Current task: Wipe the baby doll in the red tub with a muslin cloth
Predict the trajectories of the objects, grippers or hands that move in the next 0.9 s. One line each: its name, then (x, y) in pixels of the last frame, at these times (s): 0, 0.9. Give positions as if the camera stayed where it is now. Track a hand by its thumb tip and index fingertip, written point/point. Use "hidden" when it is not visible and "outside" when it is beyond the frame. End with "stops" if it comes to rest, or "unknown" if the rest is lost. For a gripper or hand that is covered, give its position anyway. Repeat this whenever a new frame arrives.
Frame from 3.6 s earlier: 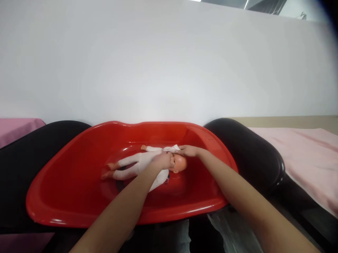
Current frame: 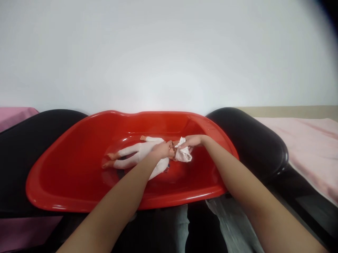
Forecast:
white muslin cloth: (183, 151) (181, 139)
right hand: (179, 150)/(179, 151) (189, 147)/(185, 148)

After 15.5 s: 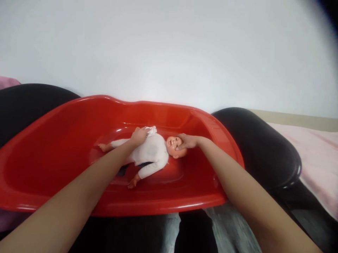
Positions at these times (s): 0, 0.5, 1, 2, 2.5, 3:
white muslin cloth: (149, 131) (161, 135) (157, 131) (159, 134) (164, 138) (148, 134)
left hand: (149, 133)/(154, 130) (160, 139)/(165, 136) (154, 133)/(159, 129) (157, 138)/(161, 137) (162, 137)/(166, 137) (147, 137)/(147, 137)

